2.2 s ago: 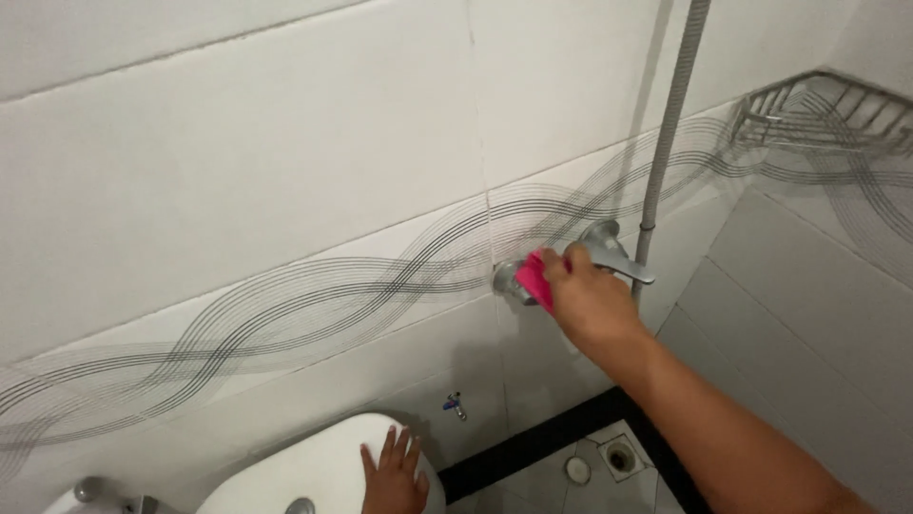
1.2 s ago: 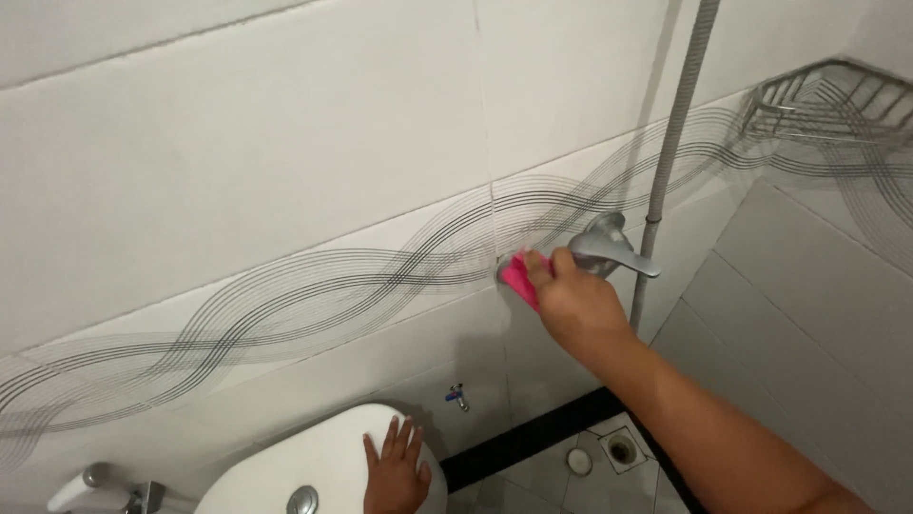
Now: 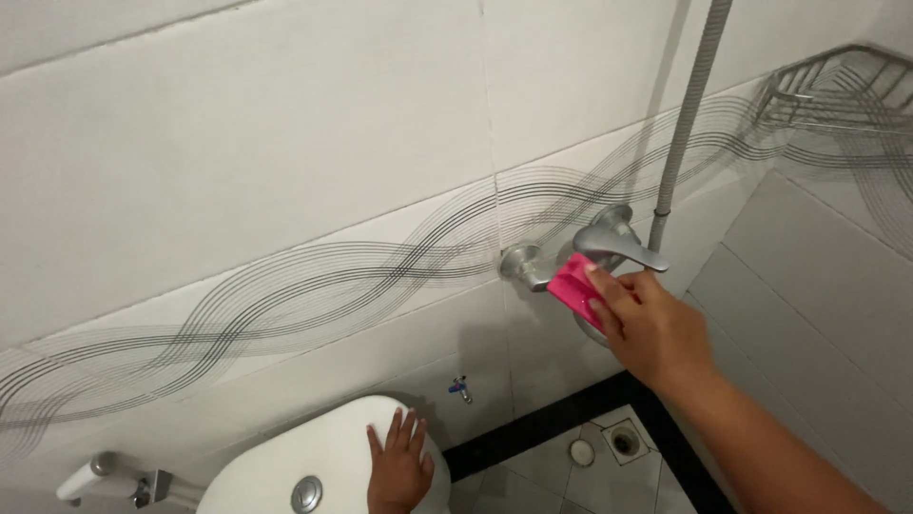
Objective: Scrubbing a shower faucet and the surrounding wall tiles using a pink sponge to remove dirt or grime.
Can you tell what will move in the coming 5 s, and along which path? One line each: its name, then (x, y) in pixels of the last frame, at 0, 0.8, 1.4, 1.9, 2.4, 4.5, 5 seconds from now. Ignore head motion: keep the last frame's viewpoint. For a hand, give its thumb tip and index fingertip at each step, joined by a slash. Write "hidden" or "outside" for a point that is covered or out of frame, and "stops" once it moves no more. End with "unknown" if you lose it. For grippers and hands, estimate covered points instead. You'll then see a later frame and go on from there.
pink scrub brush: (578, 290) (571, 306) (647, 315) (663, 264) (666, 252) (588, 398) (612, 288)
left hand: (428, 455)/(423, 420) (431, 457)/(424, 419) (431, 456)/(426, 418) (428, 459)/(424, 420) (430, 482)/(420, 438) (590, 398)/(580, 396) (584, 272)/(594, 295)
right hand: (600, 307)/(589, 268) (568, 325)/(539, 323) (660, 309)/(673, 283) (677, 253)/(700, 218) (681, 239)/(687, 203) (763, 211)/(782, 187) (714, 62)/outside

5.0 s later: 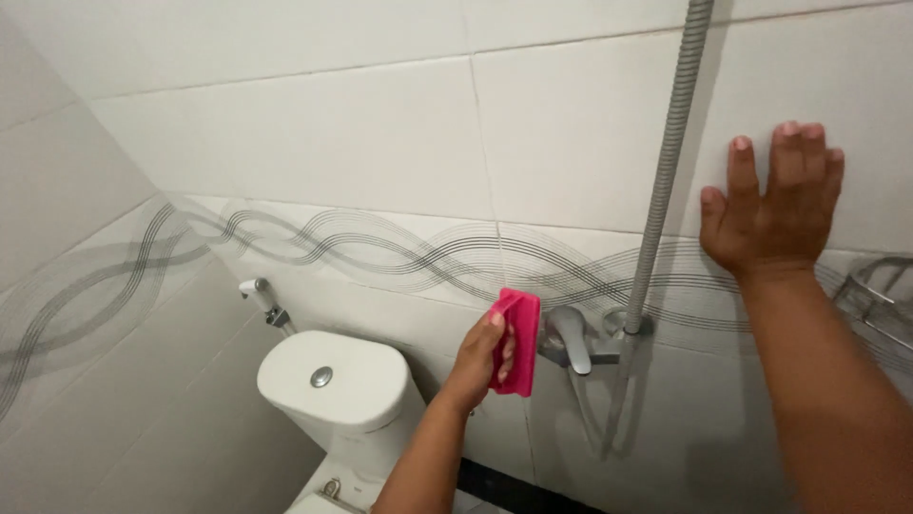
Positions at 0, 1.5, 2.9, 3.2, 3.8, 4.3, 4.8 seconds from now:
pink scrub brush: (516, 341) (509, 323) (511, 332) (503, 332) (497, 315) stops
left hand: (493, 312)/(503, 339) (515, 287)/(521, 271) (517, 337)/(492, 321) (510, 343)/(479, 325) (513, 333)/(484, 314) stops

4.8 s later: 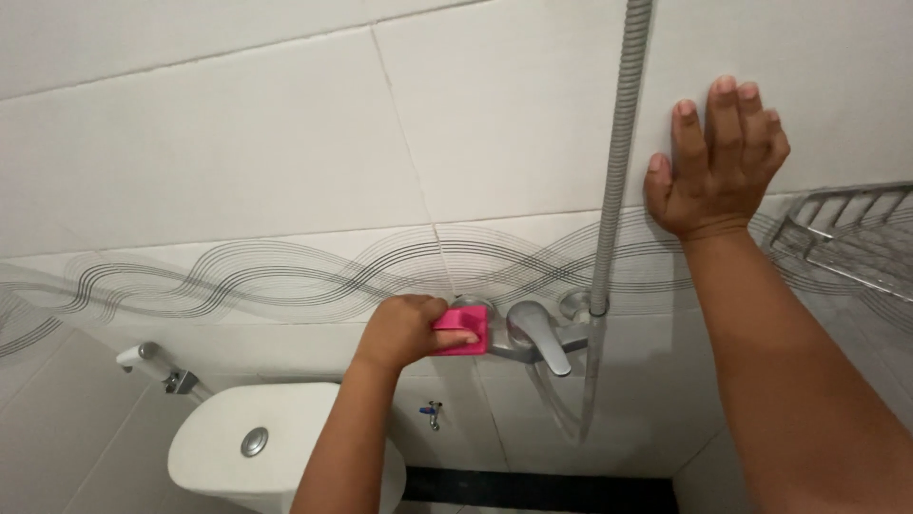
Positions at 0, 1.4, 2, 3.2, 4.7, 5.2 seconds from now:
pink scrub brush: (458, 330) (473, 334) (461, 310) (468, 374) (482, 359) (508, 382)
left hand: (476, 344)/(439, 329) (484, 338)/(449, 324) (478, 306)/(443, 305) (462, 372)/(454, 385) (476, 385)/(469, 388) (500, 402)/(508, 398)

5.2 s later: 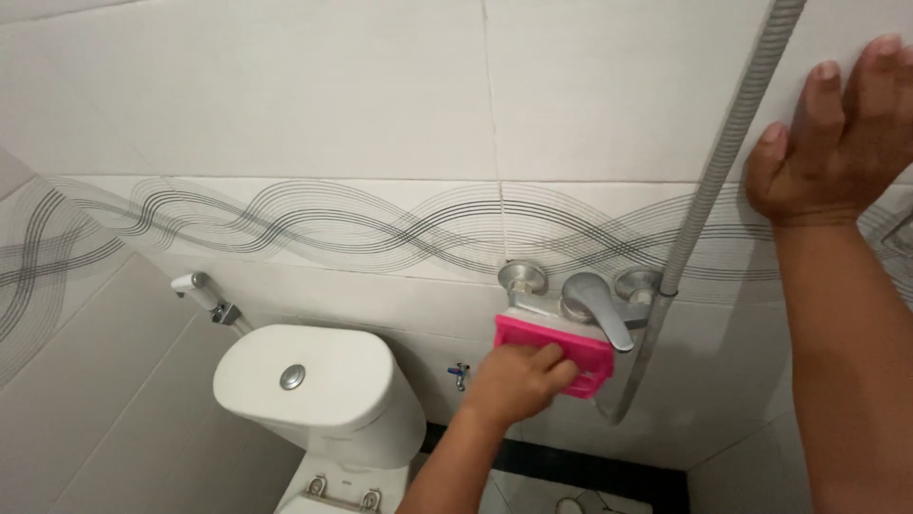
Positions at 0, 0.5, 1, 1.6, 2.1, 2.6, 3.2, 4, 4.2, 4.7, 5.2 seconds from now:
pink scrub brush: (555, 354) (568, 358) (543, 347) (519, 334) (512, 330) (505, 321) (504, 322) (498, 323) (508, 328) (509, 326) (508, 320)
left hand: (544, 373)/(555, 370) (565, 379)/(570, 374) (533, 367)/(541, 369) (504, 355)/(516, 354) (496, 349)/(508, 351) (488, 342)/(501, 343) (490, 343)/(504, 340) (486, 345)/(498, 341) (496, 349)/(507, 345) (493, 347)/(505, 344) (490, 342)/(504, 333)

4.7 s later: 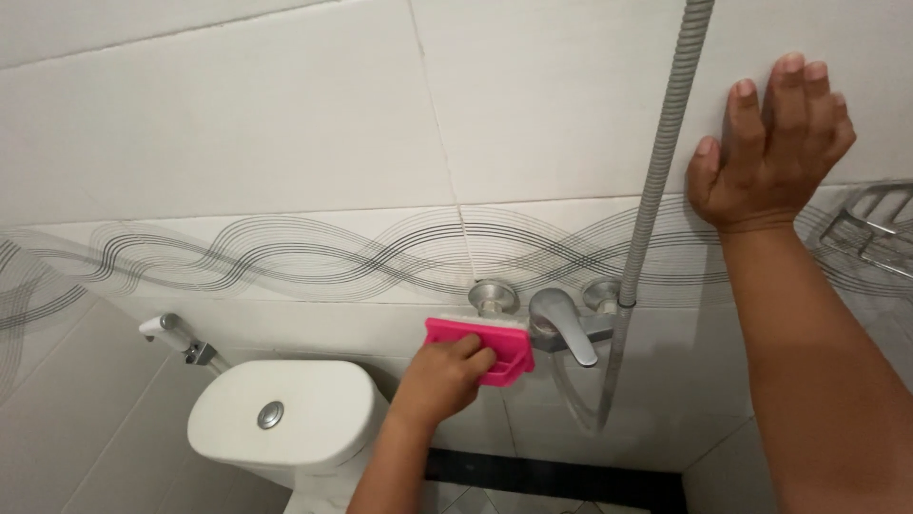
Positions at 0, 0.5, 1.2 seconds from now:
pink scrub brush: (481, 347) (479, 341) (481, 322)
left hand: (466, 370)/(477, 366) (463, 364)/(476, 355) (475, 348)/(474, 334)

